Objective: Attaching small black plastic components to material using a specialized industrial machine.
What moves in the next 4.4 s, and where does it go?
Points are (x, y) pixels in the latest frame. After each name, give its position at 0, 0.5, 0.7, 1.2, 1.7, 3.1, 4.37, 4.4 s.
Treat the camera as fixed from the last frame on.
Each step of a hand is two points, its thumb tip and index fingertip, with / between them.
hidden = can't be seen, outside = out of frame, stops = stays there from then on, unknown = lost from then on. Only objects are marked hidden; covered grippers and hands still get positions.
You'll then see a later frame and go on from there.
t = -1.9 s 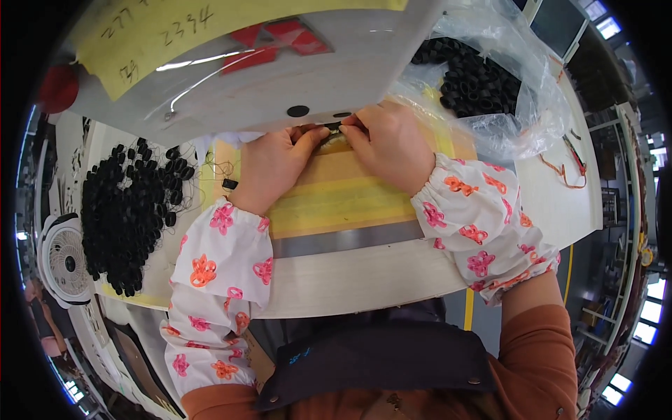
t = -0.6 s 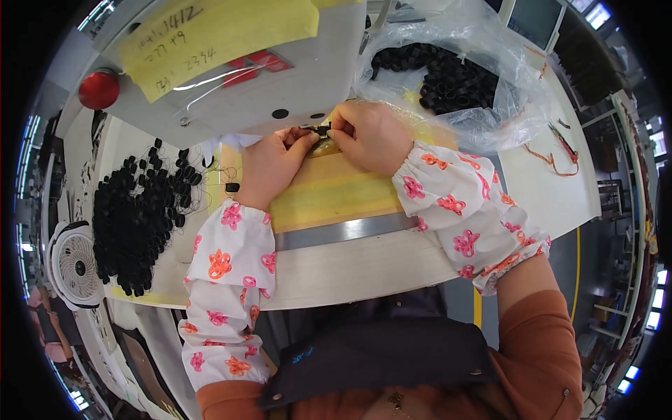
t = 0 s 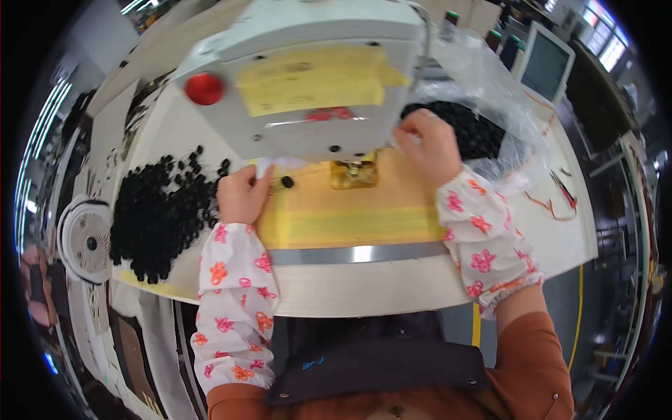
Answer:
left hand: (270, 169)/(259, 181) (312, 168)/(304, 174) (318, 168)/(311, 171) (319, 170)/(313, 173) (322, 171)/(316, 173) (322, 168)/(315, 164) (358, 177)/(351, 173) (358, 178)/(350, 173)
right hand: (400, 132)/(408, 130) (487, 122)/(499, 113) (493, 116)/(512, 111) (481, 126)/(486, 110) (458, 116)/(468, 100) (471, 120)/(471, 112) (387, 181)/(378, 174) (387, 182)/(378, 175)

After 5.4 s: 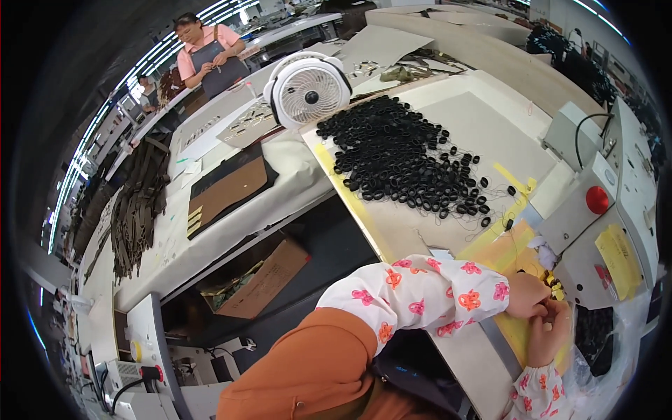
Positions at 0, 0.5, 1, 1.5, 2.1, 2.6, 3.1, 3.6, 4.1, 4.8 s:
small black loop: hidden hidden (545, 298) (548, 298) (549, 297) (550, 296) (547, 294) (531, 275) (511, 253) (511, 253)
left hand: (541, 313)/(536, 303) (536, 312)/(534, 308) (532, 301)/(536, 291) (538, 296)/(534, 288) (539, 293)/(533, 285) (540, 291)/(534, 283) (540, 290)/(530, 282) (530, 290)/(531, 285) (545, 297)/(540, 299) (531, 305)/(540, 298)
right hand: (541, 314)/(547, 305) (541, 316)/(546, 312) (540, 309)/(547, 305) (547, 305)/(550, 303) (550, 306)/(552, 308) (549, 305)/(554, 308) (546, 301)/(549, 304) (549, 304)/(552, 309) (549, 307)/(552, 307) (538, 304)/(543, 307)

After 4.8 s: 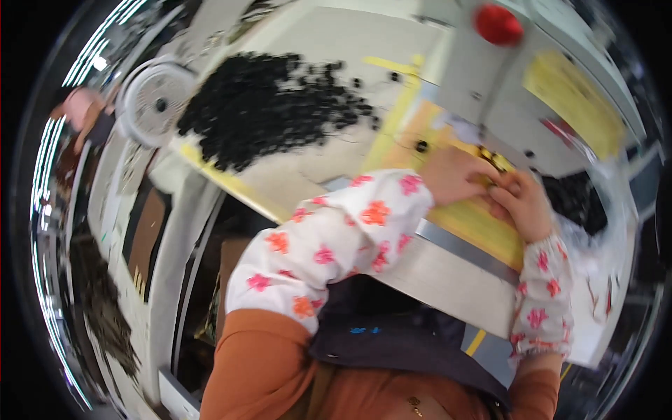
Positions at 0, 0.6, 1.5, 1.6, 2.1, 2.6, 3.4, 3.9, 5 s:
small black loop: (421, 146) (421, 146) (421, 146) (421, 146) (421, 146) (421, 146) (424, 131) (400, 141) (400, 141)
small black loop: hidden (503, 178) (505, 181) (506, 180) (503, 178) (500, 173) (431, 132) stops
left hand: (486, 194)/(493, 181) (488, 180)/(478, 172) (494, 177)/(481, 171) (496, 178)/(483, 171) (489, 173)/(474, 170) (488, 170)/(470, 166) (431, 131)/(429, 122) (488, 172)/(476, 159) (489, 196)/(486, 188)
right hand: (494, 189)/(501, 190) (505, 187)/(509, 188) (506, 186)/(513, 186) (506, 187)/(512, 186) (505, 182)/(509, 183) (503, 179)/(508, 181) (543, 174)/(542, 166) (550, 181)/(552, 174) (496, 202)/(501, 195)

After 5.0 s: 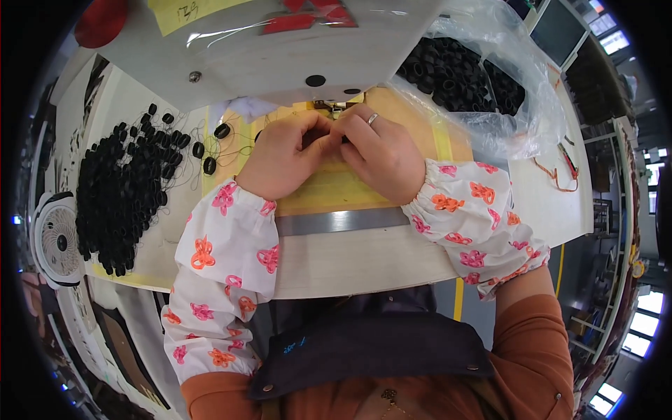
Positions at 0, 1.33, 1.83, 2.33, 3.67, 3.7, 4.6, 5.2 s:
small black loop: hidden (339, 113) (340, 111) (340, 111) (228, 160) stops
left hand: (336, 143)/(331, 135) (330, 119)/(320, 116) (328, 114)/(319, 114) (330, 116)/(313, 116) (350, 139)/(349, 139) (352, 128)/(348, 131) (329, 126)/(324, 113) (328, 124)/(314, 132)
right hand: (349, 143)/(345, 134) (352, 115)/(357, 109) (354, 112)/(360, 108) (356, 113)/(363, 111) (361, 125)/(363, 119) (365, 125)/(368, 117) (346, 121)/(356, 112) (355, 119)/(363, 117)

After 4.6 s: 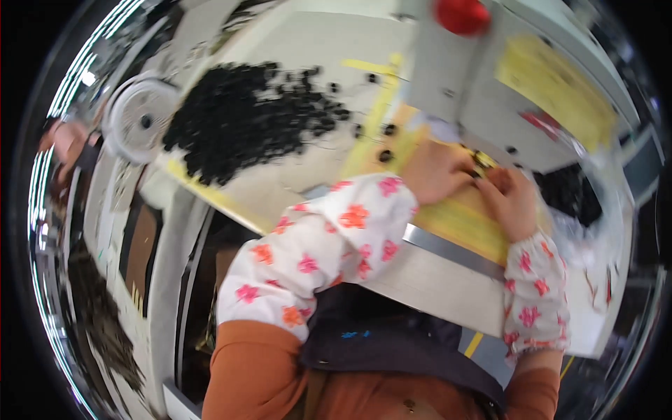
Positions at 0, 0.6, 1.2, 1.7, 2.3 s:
left hand: (470, 178)/(468, 166) (470, 177)/(454, 176) (470, 173)/(464, 171) (469, 170)/(453, 170) (468, 168)/(452, 164)

